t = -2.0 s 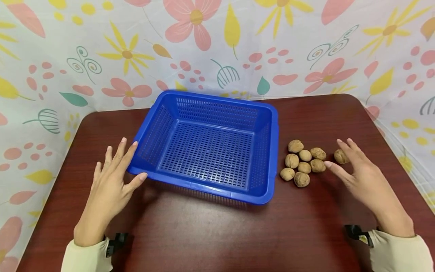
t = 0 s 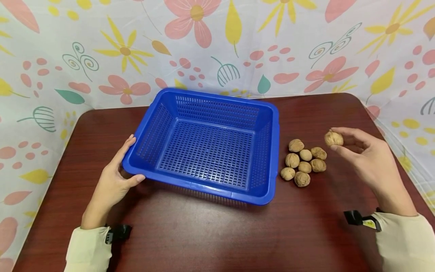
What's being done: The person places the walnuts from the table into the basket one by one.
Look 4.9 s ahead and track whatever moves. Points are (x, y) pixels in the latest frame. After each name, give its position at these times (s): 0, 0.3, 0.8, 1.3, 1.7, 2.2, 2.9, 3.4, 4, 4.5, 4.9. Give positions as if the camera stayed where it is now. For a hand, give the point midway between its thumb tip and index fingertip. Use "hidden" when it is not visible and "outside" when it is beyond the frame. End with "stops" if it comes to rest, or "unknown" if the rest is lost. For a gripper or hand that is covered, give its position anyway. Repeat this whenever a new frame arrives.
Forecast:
round tan walnut: (333, 139) (306, 122) (224, 116) (171, 136) (168, 153) (167, 160) stops
oval light tan walnut: (319, 153) (319, 153) (319, 153) (319, 153) (319, 153) (319, 153) (319, 153) (319, 153) (319, 153) (317, 152) (320, 140)
right hand: (338, 139) (312, 124) (229, 118) (176, 137) (172, 153) (171, 159) (187, 135) (303, 126) (328, 150) (324, 152) (327, 139)

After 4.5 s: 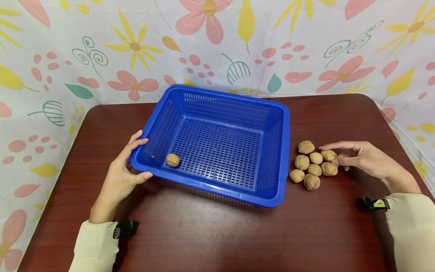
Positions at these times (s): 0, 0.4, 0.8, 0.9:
oval light tan walnut: (329, 155) (334, 143) (300, 121) (285, 117)
right hand: (335, 155) (340, 142) (305, 121) (289, 118)

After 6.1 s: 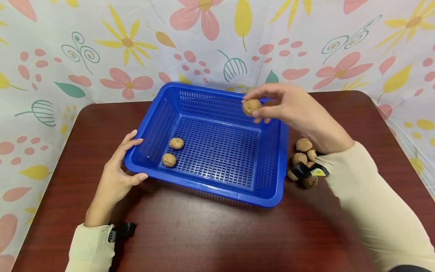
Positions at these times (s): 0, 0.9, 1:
brown wrinkled walnut: (252, 107) (181, 121) (182, 121)
right hand: (254, 107) (186, 119) (186, 120)

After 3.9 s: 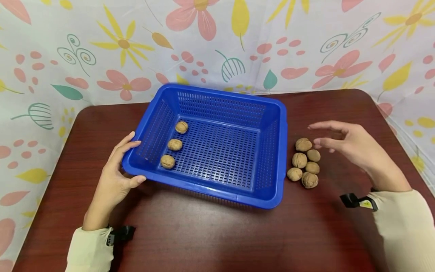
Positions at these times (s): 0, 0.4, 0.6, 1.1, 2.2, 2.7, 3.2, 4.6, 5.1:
small pale walnut: (313, 155) (313, 155) (314, 156) (317, 153) (214, 120) (176, 141) (184, 157) (183, 170) (183, 170)
right hand: (319, 134) (322, 152) (320, 153) (321, 151) (219, 120) (182, 141) (188, 157) (189, 167) (203, 139)

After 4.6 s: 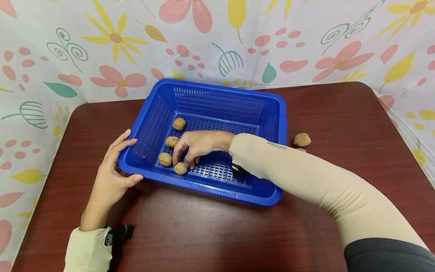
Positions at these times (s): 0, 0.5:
right hand: (187, 165) (200, 136)

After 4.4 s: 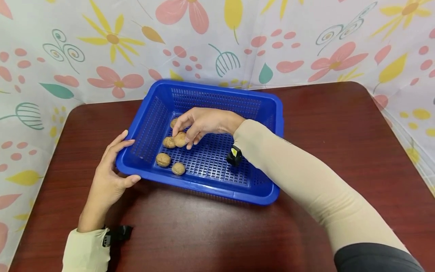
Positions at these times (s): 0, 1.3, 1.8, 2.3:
large oval brown walnut: (181, 139) (186, 147) stops
right hand: (186, 138) (190, 146) (191, 143) (194, 124)

